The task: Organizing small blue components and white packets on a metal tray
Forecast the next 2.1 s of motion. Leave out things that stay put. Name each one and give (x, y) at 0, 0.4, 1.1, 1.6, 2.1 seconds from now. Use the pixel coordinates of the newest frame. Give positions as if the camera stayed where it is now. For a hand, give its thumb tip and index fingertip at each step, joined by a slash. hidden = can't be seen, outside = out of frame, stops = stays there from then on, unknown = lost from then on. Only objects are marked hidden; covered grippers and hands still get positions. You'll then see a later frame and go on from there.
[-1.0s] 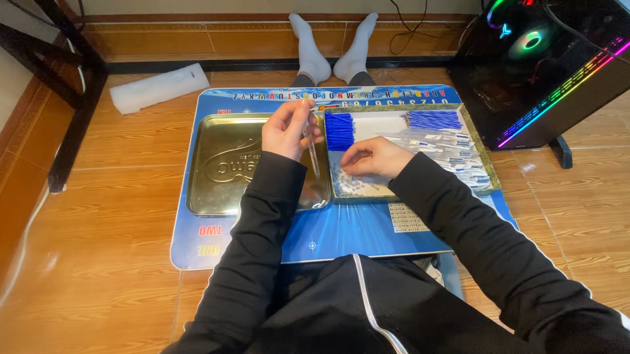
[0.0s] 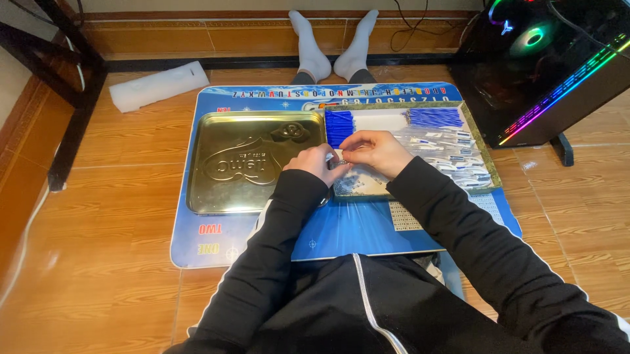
clear plastic pen barrel: (330, 164) (331, 165) (332, 164) (334, 162) (321, 141)
small white label: (338, 154) (337, 155) (336, 159) (337, 159) (323, 136)
left hand: (348, 168)/(337, 164) (343, 168)/(339, 167) (338, 165)/(334, 163) (339, 165)/(332, 164) (330, 139)/(325, 138)
right hand: (343, 156)/(341, 143) (346, 163)/(339, 146) (346, 165)/(341, 159) (345, 165)/(343, 158) (345, 176)/(344, 170)

